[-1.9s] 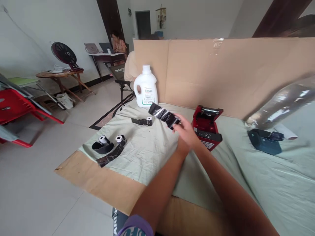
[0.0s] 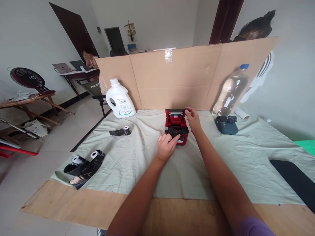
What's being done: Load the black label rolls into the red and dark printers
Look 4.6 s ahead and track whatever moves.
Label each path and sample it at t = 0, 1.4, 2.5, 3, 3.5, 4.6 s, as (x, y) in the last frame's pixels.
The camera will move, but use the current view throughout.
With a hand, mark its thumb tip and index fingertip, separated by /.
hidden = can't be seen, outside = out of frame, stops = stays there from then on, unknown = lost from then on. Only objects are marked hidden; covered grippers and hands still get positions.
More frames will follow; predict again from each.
black label roll with white core: (124, 131) (124, 131) (114, 152) (109, 156) (100, 161) (99, 166)
left hand: (175, 139)/(179, 136) (160, 134)/(160, 129) (118, 150)/(115, 146) (113, 156)/(108, 150) (104, 159)/(99, 154) (168, 125)/(170, 123)
right hand: (186, 111)/(185, 110) (187, 126)/(185, 125) (188, 127)/(185, 126) (188, 126)/(185, 127) (188, 126)/(185, 127) (182, 139)/(184, 124)

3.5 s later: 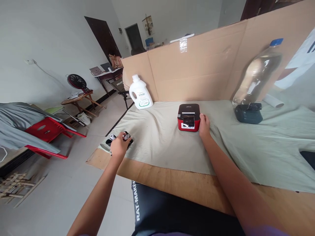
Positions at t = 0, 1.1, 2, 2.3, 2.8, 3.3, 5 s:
red label printer: (189, 118) (189, 118) (144, 111) stops
dark label printer: (248, 113) (248, 113) (248, 113) (248, 113) (248, 113) (248, 113) (189, 119)
left hand: (130, 138)/(126, 134) (181, 112)/(183, 111) (138, 106)/(140, 107) (135, 105)/(137, 105) (189, 109)/(189, 110) (210, 140)/(211, 141) (203, 139)/(206, 136)
right hand: (201, 114)/(198, 115) (193, 124)/(196, 111) unknown

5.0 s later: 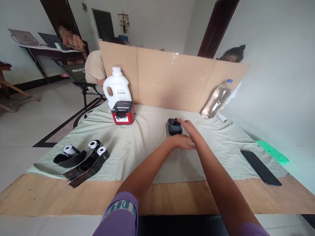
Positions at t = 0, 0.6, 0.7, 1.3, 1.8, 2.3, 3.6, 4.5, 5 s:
left hand: (192, 146)/(194, 143) (163, 129)/(166, 121) (164, 130)/(167, 123) (163, 130)/(167, 124) (164, 130)/(166, 124) (164, 130)/(166, 125) (164, 131)/(166, 125) (165, 128)/(169, 120) (165, 127)/(169, 118)
right hand: (178, 119)/(182, 122) (188, 115)/(180, 115) (188, 116)/(181, 116) (186, 116)/(181, 117) (186, 116)/(181, 117) (186, 116)/(181, 117) stops

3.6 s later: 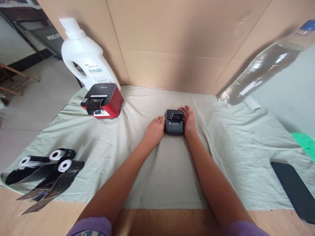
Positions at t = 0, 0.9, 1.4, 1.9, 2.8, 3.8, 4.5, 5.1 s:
thin black label roll: hidden hidden (175, 118) (175, 118) (175, 117) (114, 146) (97, 140) (97, 140)
left hand: (160, 127)/(164, 117) (160, 124)/(167, 113) (161, 123)/(168, 109) (161, 125)/(169, 110) (161, 126)/(171, 111) (166, 148)/(165, 136) stops

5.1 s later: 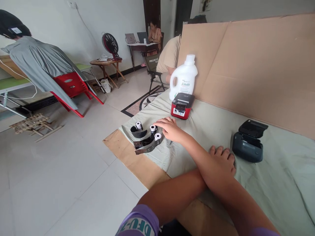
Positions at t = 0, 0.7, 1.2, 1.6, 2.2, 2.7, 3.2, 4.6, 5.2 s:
black label roll with white core: (156, 140) (156, 140) (156, 140) (155, 139) (165, 129) (257, 134) (247, 142) (253, 153) hidden
left hand: (236, 166)/(232, 157) (235, 166)/(231, 159) (233, 166)/(231, 158) (235, 166)/(232, 158) (233, 168)/(231, 159) (226, 160)/(232, 155) (234, 169)/(242, 161) (239, 172)/(246, 165) (239, 172)/(246, 165)
right hand: (166, 129)/(153, 126) (164, 127)/(150, 125) (163, 128)/(149, 125) (163, 139)/(156, 139) (169, 131)/(163, 124) (269, 128)/(264, 122) (250, 136)/(243, 131) (256, 142)/(252, 134) (251, 144)/(252, 137)

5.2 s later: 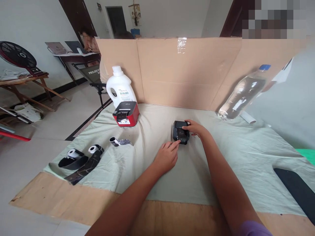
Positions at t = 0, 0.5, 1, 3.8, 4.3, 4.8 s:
dark label printer: (181, 132) (181, 132) (181, 131) (181, 132) (199, 129) (234, 130)
left hand: (176, 153)/(180, 145) (172, 144)/(175, 137) (179, 126)/(175, 122) (174, 142)/(175, 124) (201, 139)/(196, 123) (234, 140)/(229, 123)
right hand: (181, 127)/(183, 122) (182, 127)/(186, 123) (185, 128)/(184, 124) (182, 140)/(184, 131) (200, 137)/(203, 125) (231, 137)/(236, 129)

